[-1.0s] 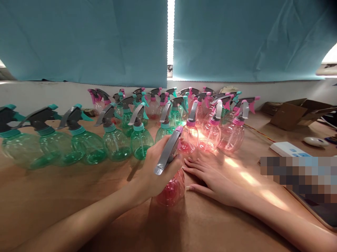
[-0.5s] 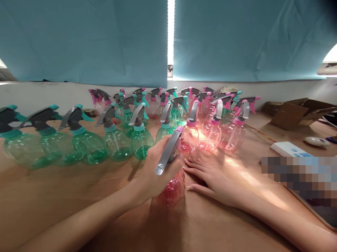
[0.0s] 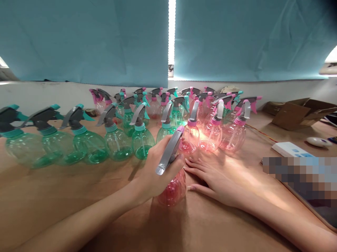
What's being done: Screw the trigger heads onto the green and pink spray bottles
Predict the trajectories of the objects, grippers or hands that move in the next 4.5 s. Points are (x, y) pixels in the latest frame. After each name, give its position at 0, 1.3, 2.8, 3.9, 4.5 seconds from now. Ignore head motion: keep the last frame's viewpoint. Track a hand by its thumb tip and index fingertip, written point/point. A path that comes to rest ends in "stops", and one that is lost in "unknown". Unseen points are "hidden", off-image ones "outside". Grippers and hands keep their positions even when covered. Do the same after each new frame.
pink spray bottle: (171, 178) (169, 179) (170, 178) (171, 176) (186, 175)
left hand: (179, 155)/(176, 157) (178, 156)/(177, 156) (178, 154)/(180, 141) (176, 156)/(179, 152) (185, 151)/(186, 137)
right hand: (189, 190)/(182, 167) (189, 190)/(183, 168) (189, 188)/(182, 168) (190, 190)/(184, 168) (190, 204)/(184, 166)

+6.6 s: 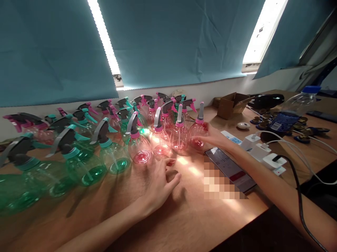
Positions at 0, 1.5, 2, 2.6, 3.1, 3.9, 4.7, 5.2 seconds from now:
green spray bottle: outside outside outside outside outside (78, 239) (89, 215) (88, 215)
left hand: (179, 174)/(175, 164) outside outside outside outside (92, 195)/(97, 180) (100, 185)/(104, 182) unknown
right hand: (193, 136)/(197, 123) outside outside outside outside outside/(91, 204) (137, 191)/(126, 181) (136, 201)/(129, 186)

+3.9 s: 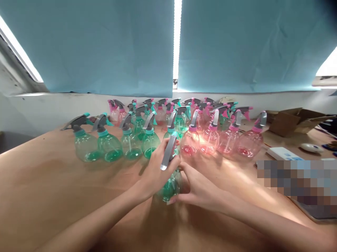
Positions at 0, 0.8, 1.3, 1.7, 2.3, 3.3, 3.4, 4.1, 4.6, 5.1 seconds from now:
green spray bottle: (168, 179) (175, 168) stops
right hand: (170, 202)/(168, 163) (190, 170)/(181, 160) (188, 177)/(181, 165) stops

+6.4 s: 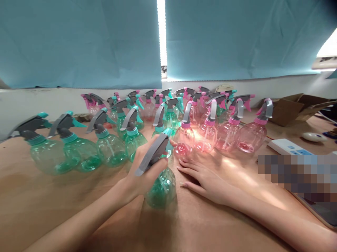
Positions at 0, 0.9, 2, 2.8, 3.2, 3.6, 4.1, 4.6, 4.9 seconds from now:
left hand: (167, 157)/(172, 154) (168, 155)/(177, 143) (168, 155)/(175, 146) (167, 156)/(174, 147) (167, 154)/(173, 142) (167, 153)/(172, 143) (168, 153)/(173, 143) (168, 153)/(173, 143) (167, 153)/(172, 147)

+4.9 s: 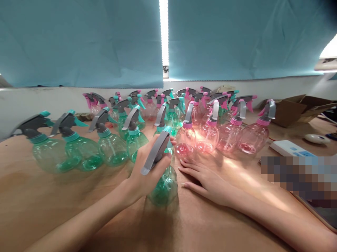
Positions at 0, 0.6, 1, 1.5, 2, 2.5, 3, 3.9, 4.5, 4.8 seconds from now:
green spray bottle: (163, 180) (161, 182) (163, 180) (162, 181) (161, 181) (102, 204) outside (21, 165) (17, 164) (19, 160)
green spray bottle: (52, 149) (52, 149) (52, 149) (52, 149) (52, 149) (52, 149) (52, 149) (52, 156) (53, 160) (41, 171)
left hand: (169, 153)/(174, 147) (167, 157)/(171, 155) (169, 153)/(174, 143) (168, 153)/(174, 143) (171, 158)/(173, 148) (106, 202)/(107, 181) outside (19, 157)/(15, 152) (15, 158)/(5, 153) outside
right hand: (183, 186)/(177, 169) (184, 186)/(178, 169) (184, 186)/(178, 169) (183, 186)/(178, 169) (173, 202)/(166, 165) (111, 229)/(114, 182) outside/(22, 164) unknown

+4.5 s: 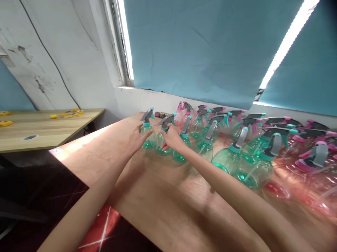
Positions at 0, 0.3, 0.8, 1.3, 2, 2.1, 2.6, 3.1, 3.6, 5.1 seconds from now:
green spray bottle: (164, 139) (161, 143) (173, 193) (245, 225) (270, 210) (270, 210) (276, 206) (274, 205) (274, 202) (270, 201)
left hand: (152, 130)/(143, 124) (140, 133)/(133, 129) (186, 176)/(177, 155) (281, 199)/(273, 186) (300, 191)/(306, 184) (305, 192)/(306, 183) (303, 190)/(309, 188) (300, 189)/(308, 188) (312, 188)/(313, 174) (291, 188)/(304, 177)
right hand: (157, 132)/(159, 130) (158, 136)/(160, 132) (175, 183)/(174, 179) (256, 219)/(261, 222) (278, 224)/(257, 198) (280, 225)/(258, 198) (281, 223)/(263, 197) (282, 222)/(264, 198) stops

